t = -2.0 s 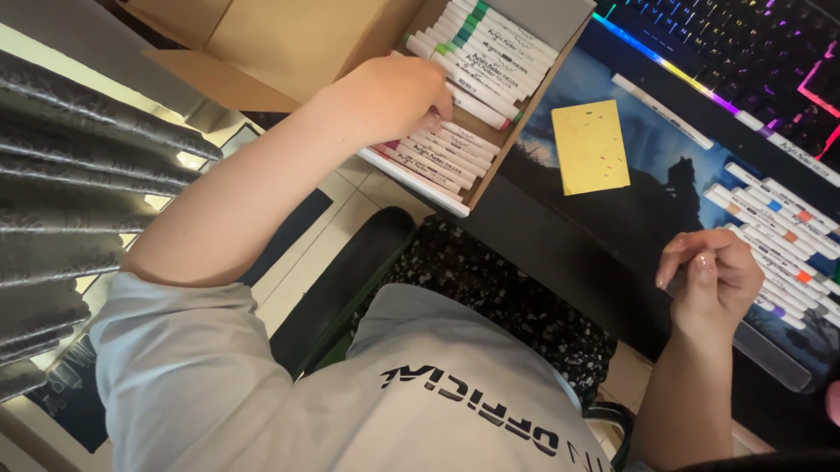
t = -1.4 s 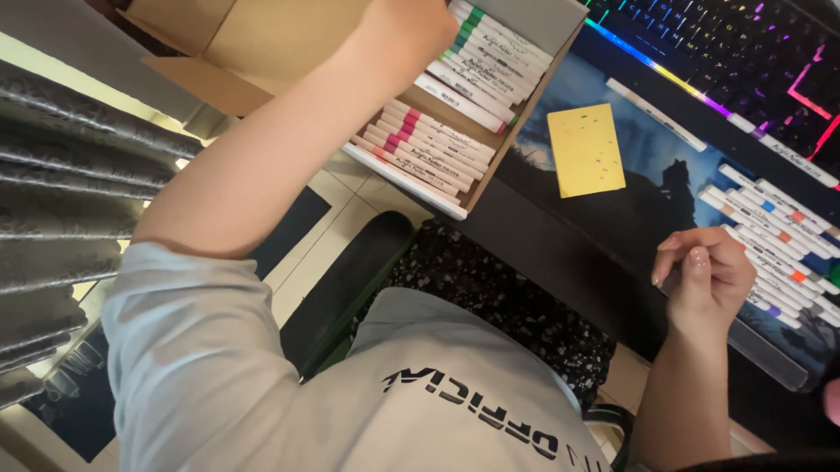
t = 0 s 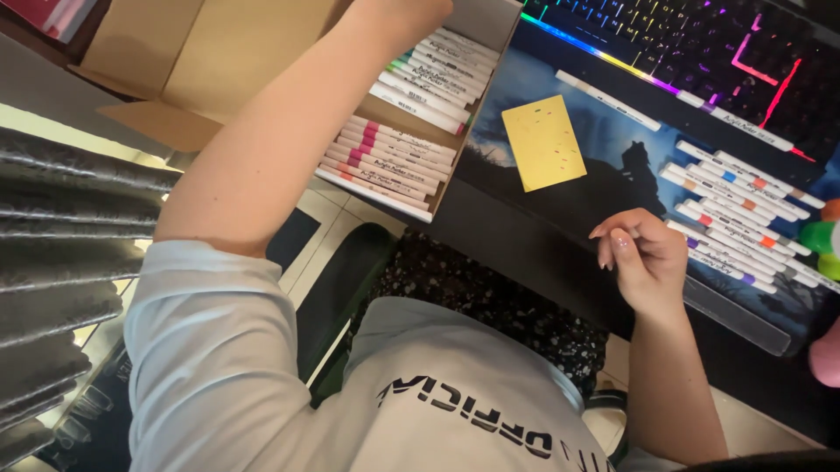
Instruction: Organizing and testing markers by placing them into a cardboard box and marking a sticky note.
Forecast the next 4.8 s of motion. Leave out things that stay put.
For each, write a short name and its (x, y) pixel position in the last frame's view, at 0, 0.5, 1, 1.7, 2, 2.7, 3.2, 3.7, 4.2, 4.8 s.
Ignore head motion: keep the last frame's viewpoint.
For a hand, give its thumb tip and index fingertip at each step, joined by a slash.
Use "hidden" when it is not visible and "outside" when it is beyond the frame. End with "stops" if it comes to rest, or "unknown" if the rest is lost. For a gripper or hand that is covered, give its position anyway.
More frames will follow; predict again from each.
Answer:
slim white marker with green band: hidden hidden hidden (702, 141) (581, 120) (610, 114) (586, 172) (553, 188) (535, 217) (539, 171)
right hand: (618, 228)/(597, 236) (607, 229)/(590, 236) (602, 233)/(599, 227) (715, 135)/(680, 129) (561, 91)/(551, 125) (600, 79)/(575, 122) (551, 140)/(542, 183) (511, 166)/(525, 204) (488, 199)/(507, 215) (556, 153)/(544, 164)

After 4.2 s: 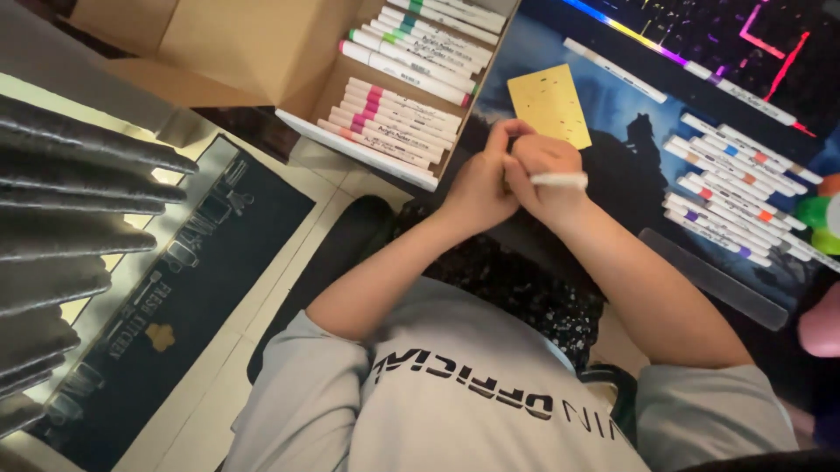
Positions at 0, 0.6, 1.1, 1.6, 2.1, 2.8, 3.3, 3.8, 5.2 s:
slim white marker with green band: (549, 180) (556, 131) (527, 166) (491, 57) outside outside stops
left hand: (532, 187)/(528, 130) (515, 171)/(523, 131) (456, 147)/(458, 184) unknown
right hand: (504, 158)/(520, 176) (579, 105)/(563, 121) (642, 122)/(597, 137) (570, 105)/(560, 119) (558, 115)/(551, 129) (620, 66)/(619, 69) (612, 68)/(612, 73) stops

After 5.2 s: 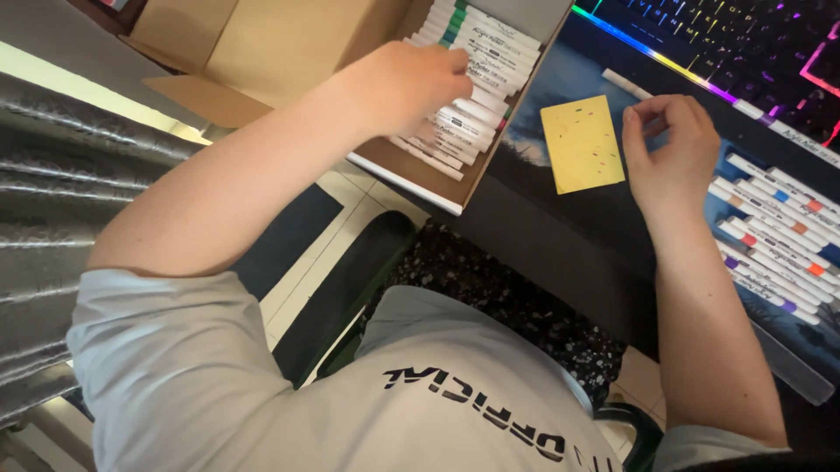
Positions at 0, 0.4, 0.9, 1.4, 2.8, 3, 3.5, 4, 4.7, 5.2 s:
thick white marker with pink ends: (472, 92) (463, 106) (435, 65) (411, 97) (406, 163) stops
thick white marker with green ends: (448, 88) (448, 88) (448, 88) (448, 88) (448, 88) (448, 88) (448, 88) (450, 87) (441, 104) (444, 116)
left hand: (426, 134)/(454, 94) (436, 80)/(444, 85) (407, 68)/(419, 67) (391, 141)/(436, 137) (350, 113)/(368, 114) (350, 112)/(366, 110) (398, 117)/(401, 126) (475, 157)/(475, 88) (469, 135)/(474, 92) (455, 63)/outside

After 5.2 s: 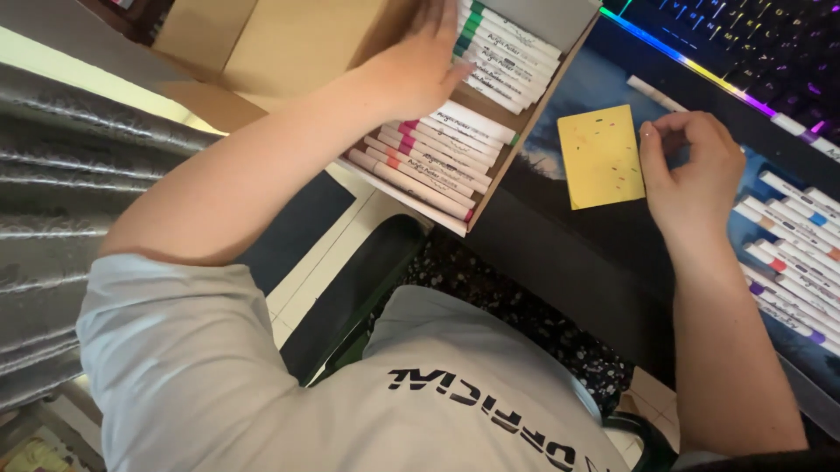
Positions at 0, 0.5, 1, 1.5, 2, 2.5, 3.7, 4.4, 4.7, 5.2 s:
open cardboard box: (446, 105) (446, 105) (446, 105) (441, 110) (408, 125) (402, 121) (407, 123) (427, 118) stops
left hand: (468, 71)/outside (469, 45)/outside (461, 55)/(474, 16) (482, 270)/(457, 235) (395, 282)/(394, 251) (347, 228)/(333, 210) (353, 215)/(339, 206) (276, 203)/(239, 193) (472, 336)/(447, 330) (730, 299)/(756, 284)
right hand: (651, 127)/(652, 136) (648, 128)/(647, 135) (649, 127)/(650, 133) (559, 150)/(542, 135) (510, 153)/(493, 161) (438, 136)/(468, 139) (495, 84)/(493, 65) (673, 248)/(671, 257) outside (778, 327)/(797, 324)

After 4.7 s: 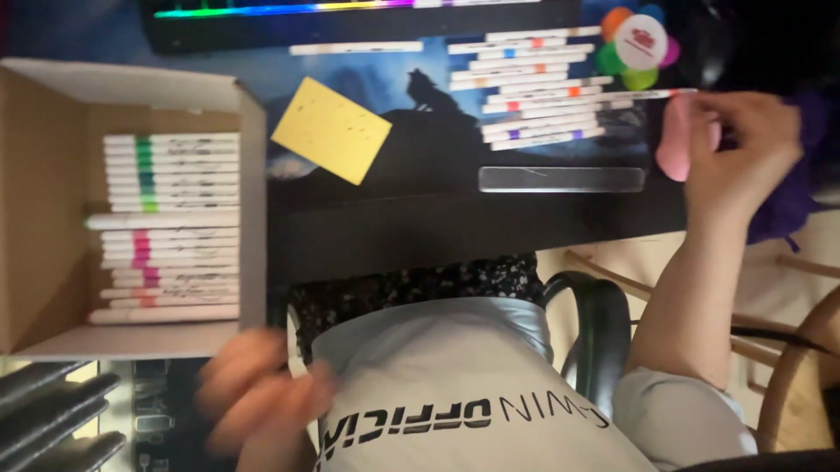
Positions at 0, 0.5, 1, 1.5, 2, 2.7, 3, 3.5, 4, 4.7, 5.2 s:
slim white marker with pale band: (541, 126) (545, 127) (538, 118) (505, 101) (332, 143) (353, 154) (362, 160) (372, 162) (365, 159) (422, 117) (410, 96)
slim white marker with beige band: (356, 49) (356, 49) (356, 49) (356, 49) (353, 59) (363, 141) (372, 149) (381, 148) (376, 140) (442, 92) (426, 77)
slim white acrylic marker: hidden hidden hidden hidden hidden (528, 61) (528, 61) (528, 61) (528, 61) (526, 62) (478, 119)
left hand: (312, 364)/(281, 381) (501, 155)/(505, 131) (504, 126)/(492, 106) (457, 132)/(467, 119) (353, 143)/(332, 121) (360, 127)/(369, 127) (381, 141)/(384, 126) (391, 144)/(392, 127) (373, 130)/(382, 120) (448, 100)/(455, 68) (432, 47)/(449, 63)
right hand: (691, 105)/(686, 98) (549, 147)/(555, 135) (579, 119)/(588, 108) (529, 93)/(542, 77) (387, 76)/(404, 55) (540, 70)/(548, 67) (544, 50)/(543, 45) (614, 21)/(602, 17) (621, 113)/(625, 101) (567, 69)/(577, 60) (545, 63)/(537, 71)

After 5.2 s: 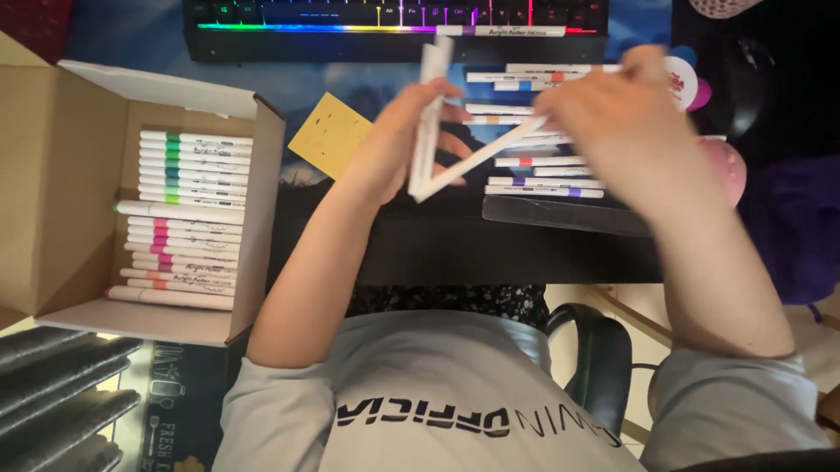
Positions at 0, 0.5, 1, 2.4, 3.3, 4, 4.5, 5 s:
slim white marker with pale band: (423, 125) (440, 150) (436, 155) (250, 235) (189, 139) (204, 143) (171, 143) (171, 143)
slim white marker with beige band: (434, 111) (450, 152) (446, 156) (247, 223) (197, 132) (206, 136) (176, 135) (176, 135)
slim white acrylic marker: (480, 156) (459, 142) (457, 158) (298, 231) (227, 118) (236, 121) (215, 112) (206, 113)
left hand: (444, 83)/(464, 96) (481, 128)/(488, 131) (462, 103)/(497, 124) (266, 253)/(183, 201) (171, 119)/(180, 108) (178, 134)/(209, 133) (194, 156)/(224, 114) (134, 178)/(134, 117)
right hand: (558, 106)/(549, 113) (512, 91)/(489, 63) (494, 117)/(477, 75) (335, 225)/(339, 204) (372, 191)/(352, 170) (372, 192)/(350, 178) stops

